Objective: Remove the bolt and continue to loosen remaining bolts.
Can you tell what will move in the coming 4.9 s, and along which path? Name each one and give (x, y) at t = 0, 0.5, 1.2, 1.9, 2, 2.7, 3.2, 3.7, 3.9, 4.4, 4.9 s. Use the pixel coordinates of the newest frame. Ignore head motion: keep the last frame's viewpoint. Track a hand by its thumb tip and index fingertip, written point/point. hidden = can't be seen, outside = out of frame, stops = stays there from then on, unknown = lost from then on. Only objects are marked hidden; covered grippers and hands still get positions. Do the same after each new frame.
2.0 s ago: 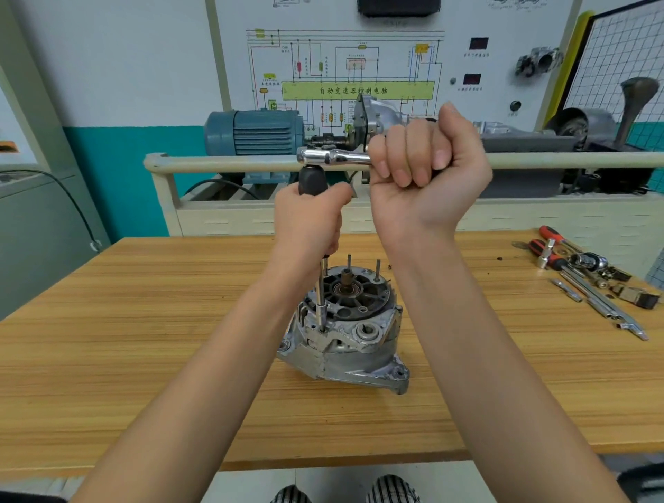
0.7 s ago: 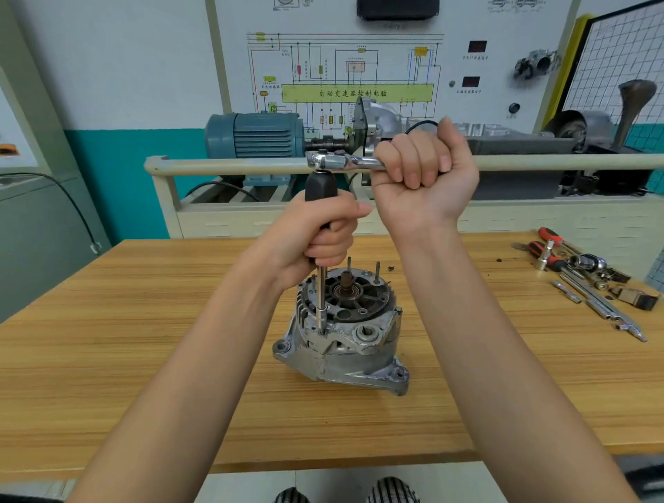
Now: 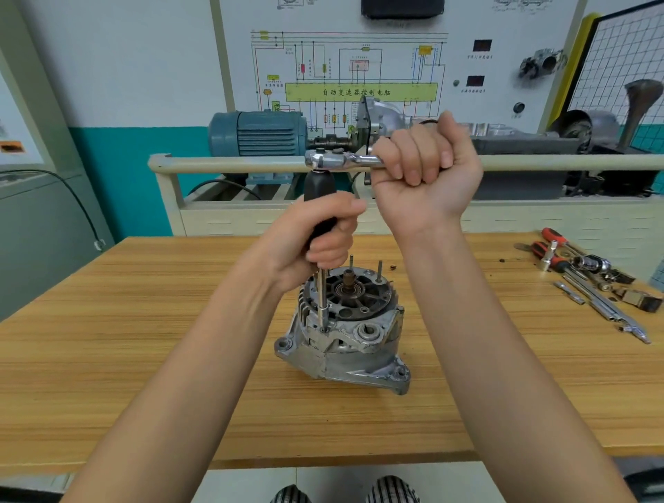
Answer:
ratchet wrench with red handle: (373, 161) (368, 163) (357, 165) (358, 168) (361, 162) (358, 164) (367, 161) (372, 159) (366, 159) (369, 159) (362, 165)
left hand: (364, 207)/(337, 227) (353, 209)/(328, 214) (350, 210)/(328, 217) (348, 211)/(325, 214) (355, 213)/(325, 216) (351, 209)/(326, 212) (351, 204)/(326, 210) (365, 209)/(324, 224) (358, 203)/(322, 217) (358, 205)/(325, 219) (347, 203)/(325, 209)
right hand: (436, 113)/(453, 168) (416, 115)/(426, 176) (395, 119)/(408, 173) (408, 120)/(421, 166) (412, 108)/(428, 177) (407, 113)/(423, 172) (420, 106)/(433, 174) (433, 113)/(450, 164) (425, 108)/(438, 171) (430, 107)/(450, 162) (397, 122)/(414, 192)

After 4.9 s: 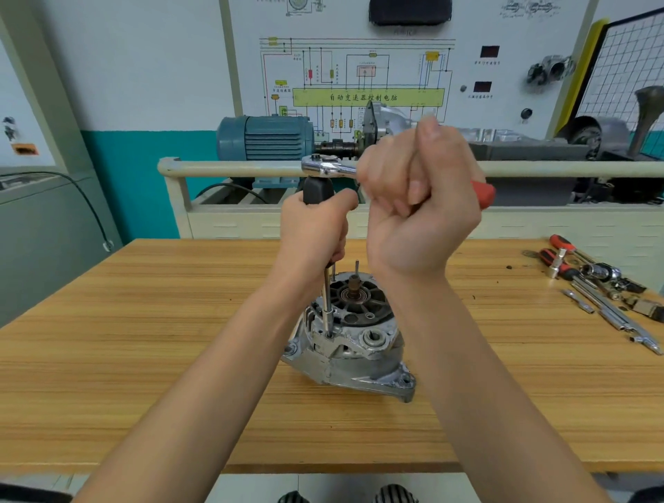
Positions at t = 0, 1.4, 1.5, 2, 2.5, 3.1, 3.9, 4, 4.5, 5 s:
ratchet wrench with red handle: (370, 173) (375, 173) (378, 168) (382, 172) (391, 170) (378, 166) (386, 168) (385, 167) (379, 168) (368, 176)
left hand: (354, 209)/(332, 215) (357, 210)/(330, 216) (363, 217)/(334, 220) (359, 211)/(336, 216) (380, 213)/(334, 226) (374, 218)/(336, 231) (382, 221)/(341, 235) (374, 211)/(337, 228) (367, 217)/(334, 230) (354, 210)/(331, 222)
right hand: (405, 131)/(422, 200) (414, 130)/(434, 195) (431, 114)/(444, 187) (424, 132)/(439, 195) (456, 130)/(470, 179) (440, 117)/(456, 171) (447, 125)/(462, 175) (448, 125)/(462, 178) (441, 119)/(456, 176) (403, 134)/(420, 199)

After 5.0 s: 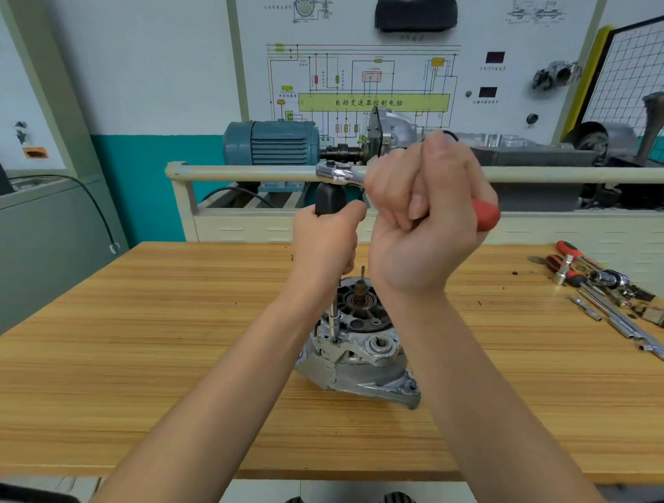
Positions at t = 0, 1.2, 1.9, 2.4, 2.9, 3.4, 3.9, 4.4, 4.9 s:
ratchet wrench with red handle: (378, 184) (385, 172) (382, 171) (380, 172) (374, 181) (386, 174) (386, 171) (376, 177) (390, 174)
left hand: (361, 216)/(338, 228) (376, 216)/(338, 229) (374, 220)/(335, 230) (371, 222)/(336, 231) (358, 213)/(338, 221) (376, 220)/(335, 232) (374, 219)/(342, 231) (360, 214)/(336, 223) (369, 213)/(342, 221)
right hand: (412, 143)/(430, 207) (443, 125)/(463, 179) (441, 124)/(460, 175) (433, 113)/(451, 180) (407, 134)/(421, 182) (447, 130)/(465, 184) (441, 112)/(462, 175) (409, 127)/(428, 163) (441, 126)/(458, 185)

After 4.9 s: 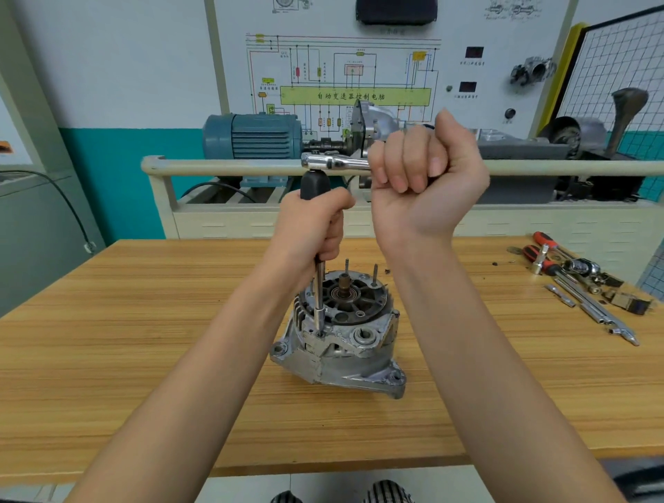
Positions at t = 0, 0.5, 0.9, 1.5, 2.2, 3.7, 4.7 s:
ratchet wrench with red handle: (370, 165) (368, 164) (352, 171) (362, 169) (365, 167) (356, 169) (364, 165)
left hand: (352, 205)/(324, 214) (358, 210)/(324, 227) (341, 203)/(321, 211) (339, 207)/(318, 212) (347, 206)/(322, 216) (344, 202)/(319, 212) (365, 207)/(331, 224)
right hand: (420, 116)/(437, 175) (426, 119)/(446, 169) (381, 124)/(397, 168) (414, 116)/(426, 187) (412, 115)/(425, 179) (383, 122)/(403, 171) (419, 119)/(442, 170)

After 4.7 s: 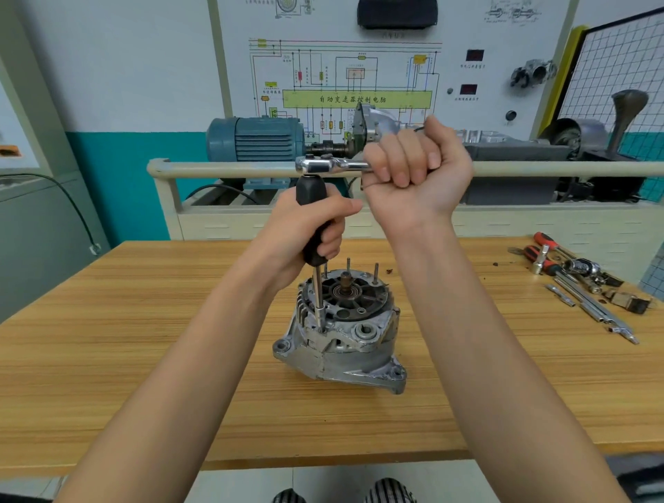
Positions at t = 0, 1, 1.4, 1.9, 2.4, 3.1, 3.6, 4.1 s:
left hand: (366, 206)/(332, 222) (344, 206)/(323, 212) (357, 211)/(324, 222) (342, 209)/(320, 212) (350, 207)/(324, 218) (350, 208)/(323, 219) (345, 205)/(320, 230) (339, 207)/(317, 216)
right hand: (417, 121)/(439, 170) (416, 120)/(433, 178) (419, 112)/(444, 162) (394, 117)/(409, 169) (417, 121)/(436, 174) (414, 120)/(435, 167) (409, 113)/(432, 164) (390, 114)/(403, 176)

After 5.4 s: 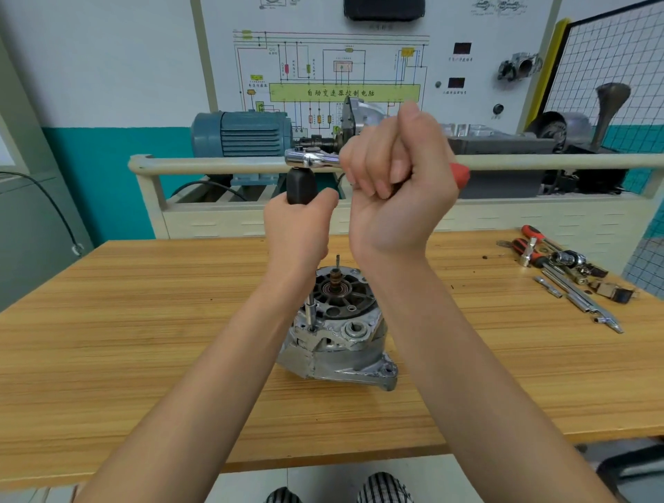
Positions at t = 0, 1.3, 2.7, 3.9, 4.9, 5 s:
left hand: (331, 204)/(309, 212) (333, 205)/(308, 212) (333, 212)/(310, 215) (352, 217)/(309, 234) (335, 211)/(309, 216) (334, 211)/(310, 216)
right hand: (389, 112)/(405, 161) (399, 107)/(413, 174) (402, 105)/(413, 178) (391, 108)/(415, 152) (404, 101)/(422, 165) (388, 96)/(401, 166)

